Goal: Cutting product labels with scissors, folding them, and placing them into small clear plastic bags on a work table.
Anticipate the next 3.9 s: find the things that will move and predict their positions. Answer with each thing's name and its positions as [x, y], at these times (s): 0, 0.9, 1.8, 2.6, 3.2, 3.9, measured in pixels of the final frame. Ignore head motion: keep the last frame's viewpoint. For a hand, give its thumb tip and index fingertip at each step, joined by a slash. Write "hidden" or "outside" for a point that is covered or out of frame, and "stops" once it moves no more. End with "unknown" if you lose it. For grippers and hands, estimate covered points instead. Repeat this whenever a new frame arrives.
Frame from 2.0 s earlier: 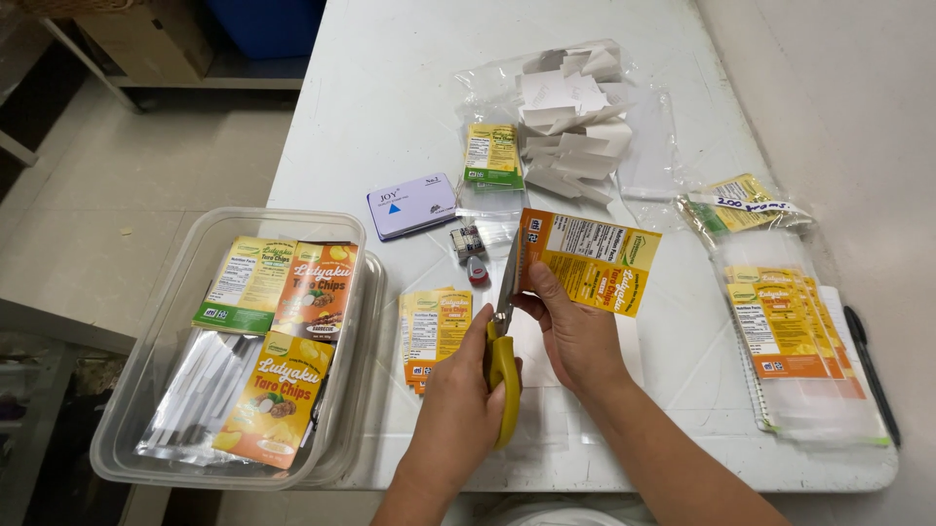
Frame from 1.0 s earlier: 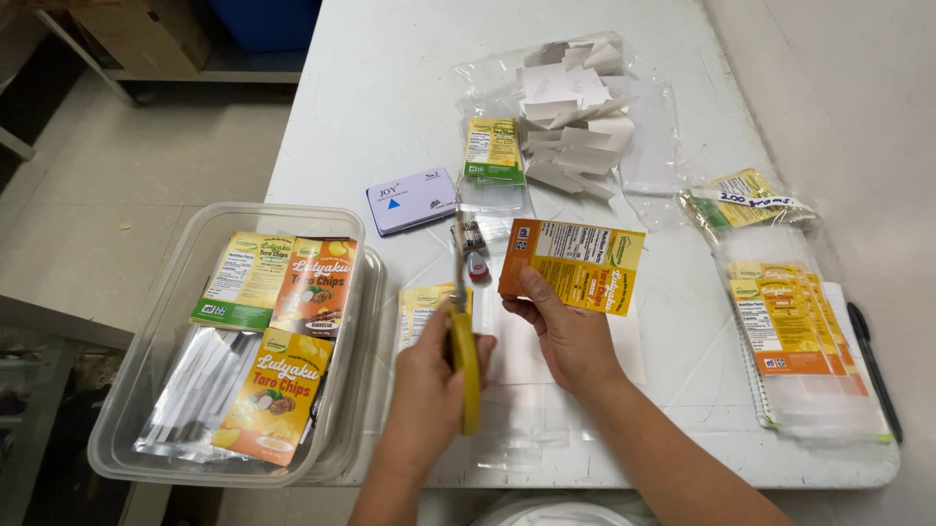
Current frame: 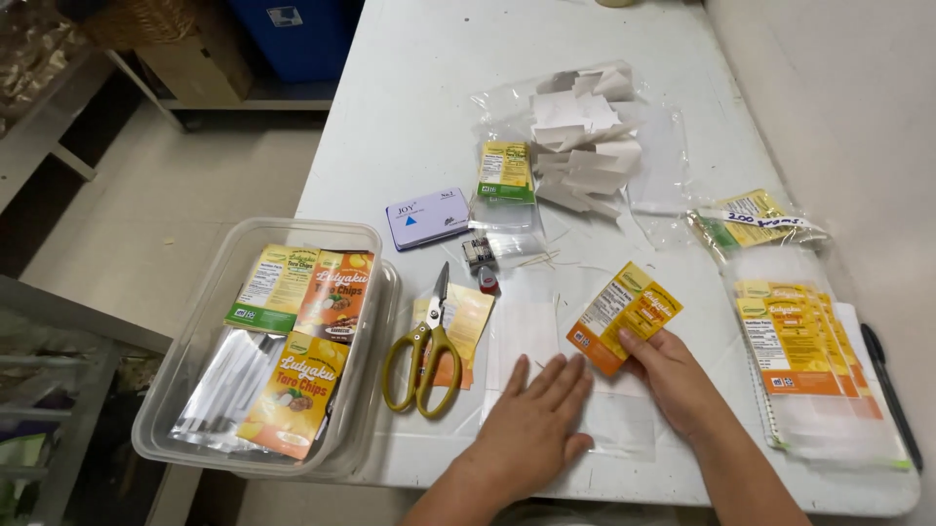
yellow and orange product label: [624, 317] [626, 422] [628, 421] [626, 415] stops
left hand: [592, 436]/[592, 374] [591, 375]/[592, 381] [586, 381]/[590, 386] stops
right hand: [621, 329]/[603, 322] [602, 372]/[603, 374] [596, 378]/[600, 382] stops

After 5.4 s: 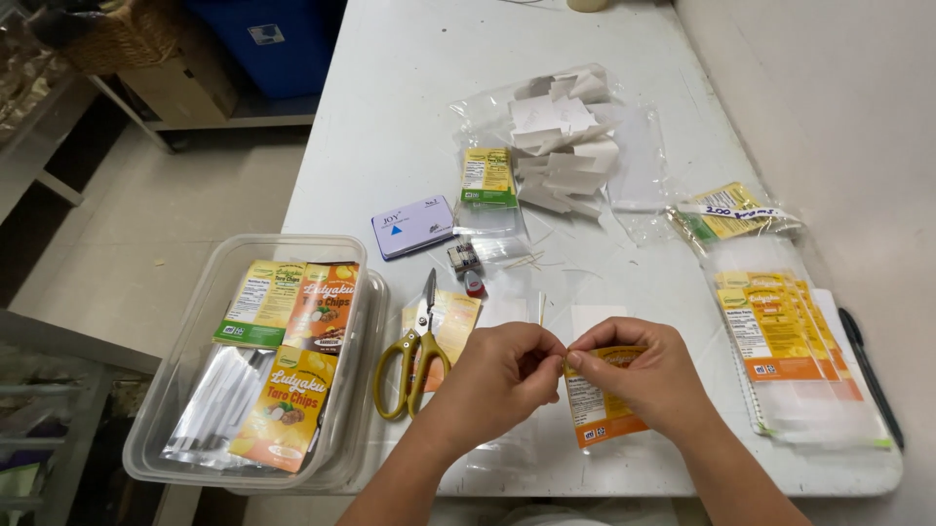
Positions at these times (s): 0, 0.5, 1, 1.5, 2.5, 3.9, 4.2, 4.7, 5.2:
yellow and orange product label: [608, 394] [606, 398] [605, 405] [601, 402] [598, 398] [557, 319] [564, 318] [588, 330] [582, 351]
white label backing paper: hidden hidden hidden hidden hidden [551, 309] [557, 309] [573, 326] [573, 344]
left hand: [559, 363]/[565, 373] [555, 364]/[555, 371] [555, 369]/[559, 383] [556, 361]/[559, 372] [555, 366]/[559, 368] [576, 363]/[563, 354] [563, 344]/[558, 354] [546, 337]/[555, 328] [537, 359]/[564, 337]
right hand: [569, 357]/[575, 359] [568, 362]/[574, 364] [572, 367]/[577, 369] [566, 360]/[574, 361] [556, 367]/[564, 359] [588, 352]/[576, 330] [594, 355]/[582, 340] [599, 360]/[582, 336] [595, 360]/[615, 309]

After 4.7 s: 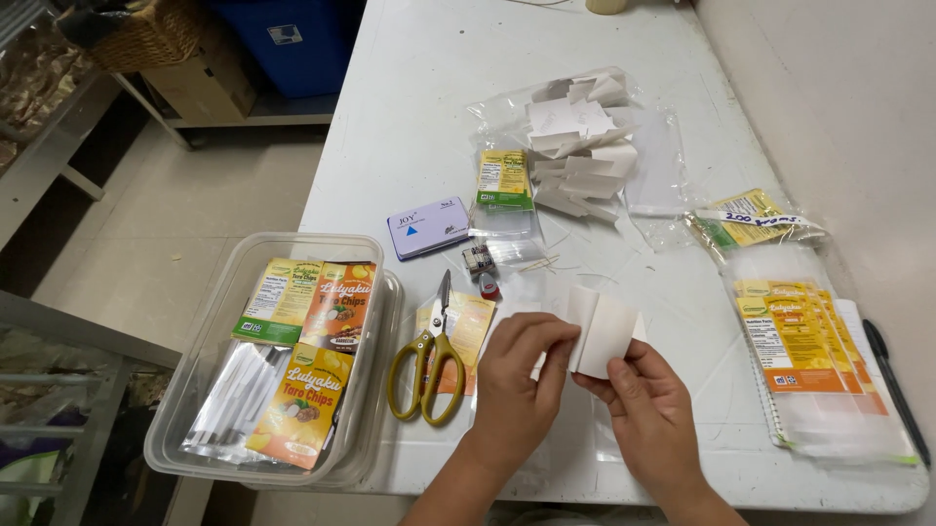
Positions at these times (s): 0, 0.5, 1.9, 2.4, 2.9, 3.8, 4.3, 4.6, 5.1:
yellow and orange product label: [605, 333] [599, 354] [621, 350] stops
left hand: [564, 339]/[573, 330] [554, 360]/[582, 339] [595, 372]/[598, 343] [595, 373]/[599, 344] [596, 369]/[600, 334] [598, 367]/[601, 332] [598, 370]/[598, 334] [599, 371]/[604, 327] [598, 370]/[585, 321]
right hand: [616, 363]/[598, 339] [611, 364]/[632, 313] [636, 373]/[639, 347] [636, 373]/[639, 346] [638, 373]/[639, 342] [640, 373]/[639, 340] [637, 372]/[640, 342] [637, 367]/[622, 337] [631, 358]/[634, 316]

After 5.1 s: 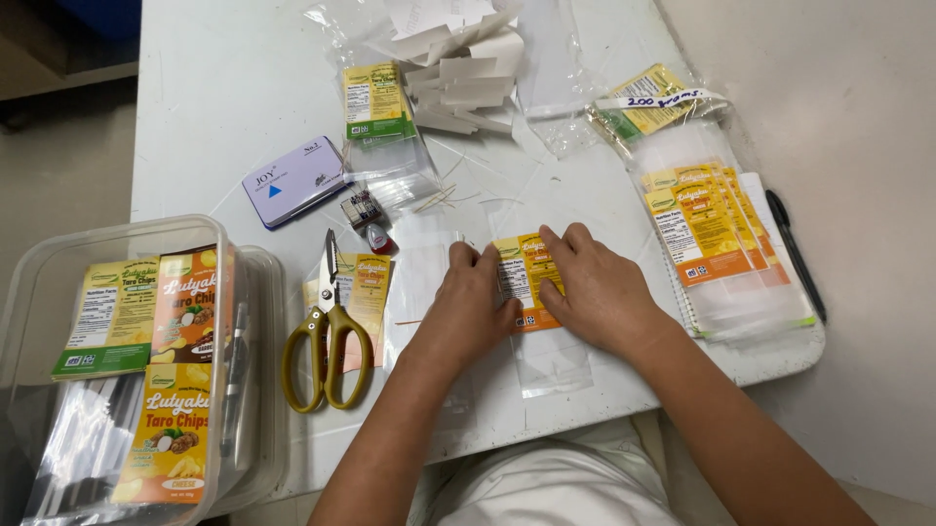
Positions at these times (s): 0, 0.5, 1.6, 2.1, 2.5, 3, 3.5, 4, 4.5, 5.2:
yellow and orange product label: [529, 281] [532, 266] [543, 272] [553, 268] [538, 276] [529, 286] [686, 215] stops
small clear plastic bag: [538, 301] [538, 301] [546, 291] [552, 287] [542, 292] [538, 294] [692, 228] [697, 240] stops
white label backing paper: hidden [513, 275] [442, 8] [440, 23] stops
thin orange label trimming: [409, 323] [409, 323] [409, 323] [409, 323] [409, 323] [409, 323] [409, 323] [413, 324] [445, 215] [460, 189]
left hand: [513, 306]/[493, 254] [487, 324]/[520, 283] [418, 27]/[422, 23] [474, 86]/[482, 62] [442, 237]/[454, 218] [343, 353]/[343, 339] [360, 371]/[331, 332] [357, 367]/[343, 344] [440, 420]/[414, 377] [452, 461]/[431, 422]
right hand: [546, 285]/[544, 237] [506, 247]/[495, 252] [531, 336]/[548, 235] [551, 337]/[555, 229] [549, 333]/[551, 232] [549, 311]/[544, 243] [654, 249]/[680, 190] [435, 338]/[438, 320] [460, 217]/[469, 225] [483, 306]/[474, 302]

